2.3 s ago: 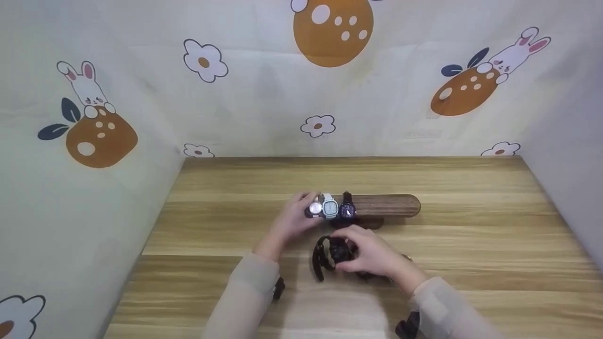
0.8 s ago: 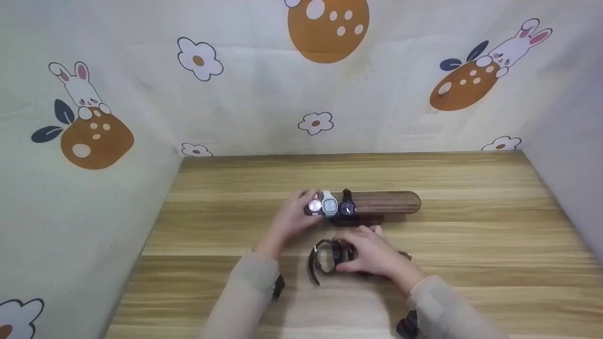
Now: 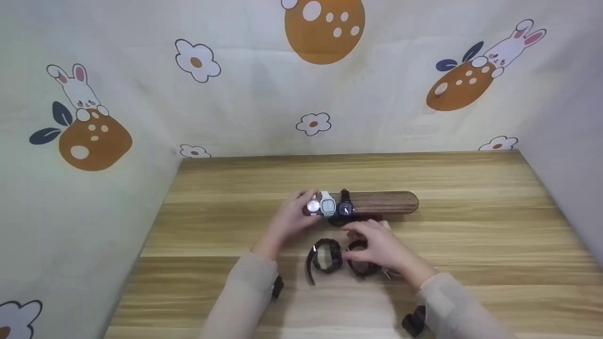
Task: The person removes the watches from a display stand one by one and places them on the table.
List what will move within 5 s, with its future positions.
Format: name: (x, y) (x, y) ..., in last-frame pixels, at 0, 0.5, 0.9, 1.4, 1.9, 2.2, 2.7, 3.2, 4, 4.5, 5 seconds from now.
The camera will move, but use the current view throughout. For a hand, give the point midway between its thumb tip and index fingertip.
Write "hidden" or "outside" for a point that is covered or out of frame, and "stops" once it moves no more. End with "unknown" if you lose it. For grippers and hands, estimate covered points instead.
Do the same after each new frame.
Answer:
right hand: (339, 245) (353, 230) (367, 215) (373, 205) stops

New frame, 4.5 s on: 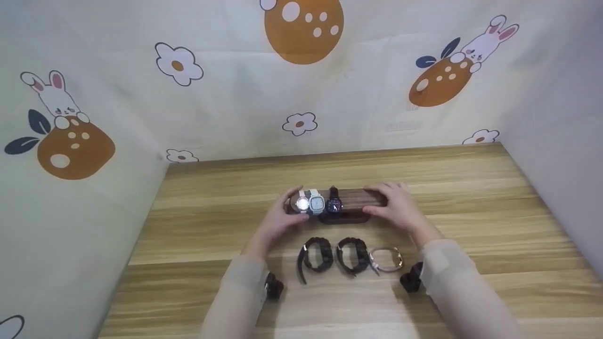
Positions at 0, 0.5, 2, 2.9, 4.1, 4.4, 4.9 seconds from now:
rose-gold watch with white strap: (301, 203) (300, 203) (290, 224) (297, 239) (311, 274) (314, 278) (316, 284)
left hand: (301, 204) (297, 205) (289, 227) (296, 244) (311, 279) (313, 284) (315, 291)

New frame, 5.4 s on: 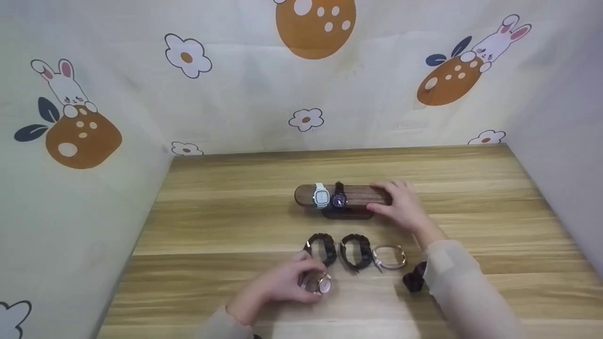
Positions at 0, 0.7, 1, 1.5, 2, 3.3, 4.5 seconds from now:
left hand: (319, 290) (322, 292) (321, 292) (320, 293) (320, 291) (312, 215) (320, 200)

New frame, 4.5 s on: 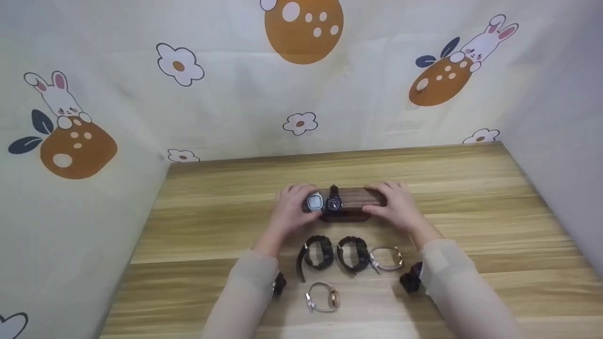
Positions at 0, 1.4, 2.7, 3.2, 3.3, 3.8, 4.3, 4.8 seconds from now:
pale blue square watch: (315, 202) (307, 203) (295, 203) (295, 214) (297, 216) (320, 233) (335, 242) (350, 260)
left hand: (315, 203) (307, 205) (293, 207) (292, 218) (294, 221) (316, 236) (332, 247) (348, 266)

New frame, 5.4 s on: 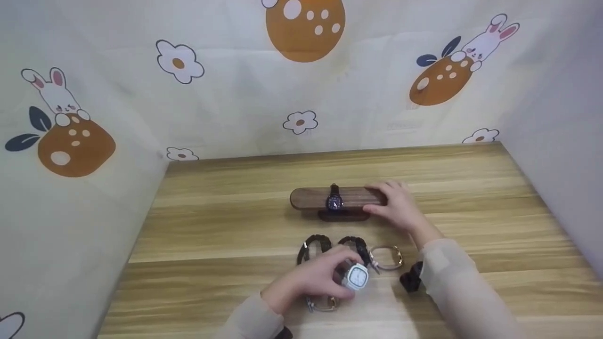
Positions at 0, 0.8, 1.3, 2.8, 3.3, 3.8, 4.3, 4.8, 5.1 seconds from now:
pale blue square watch: (356, 276) (358, 280) (361, 285) (360, 298) (355, 297) stops
left hand: (354, 282) (355, 287) (359, 290) (358, 299) (358, 295) (360, 285) (359, 278) (352, 262) (346, 246)

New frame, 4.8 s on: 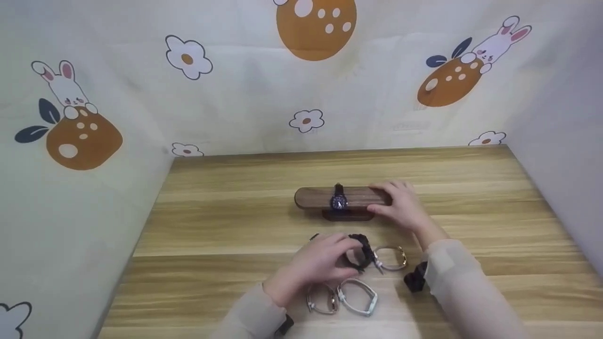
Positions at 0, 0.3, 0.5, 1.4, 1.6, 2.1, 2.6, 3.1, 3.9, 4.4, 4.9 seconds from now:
black watch with dark blue round dial: (339, 202) (339, 202) (339, 202) (339, 202) (339, 202) (339, 201) (339, 201) (334, 201) (319, 198) (313, 198) (311, 198)
left hand: (356, 262) (350, 246) (344, 231) (333, 209) (334, 210) (335, 206) (339, 203) (333, 201) (320, 199) (314, 200) (313, 200)

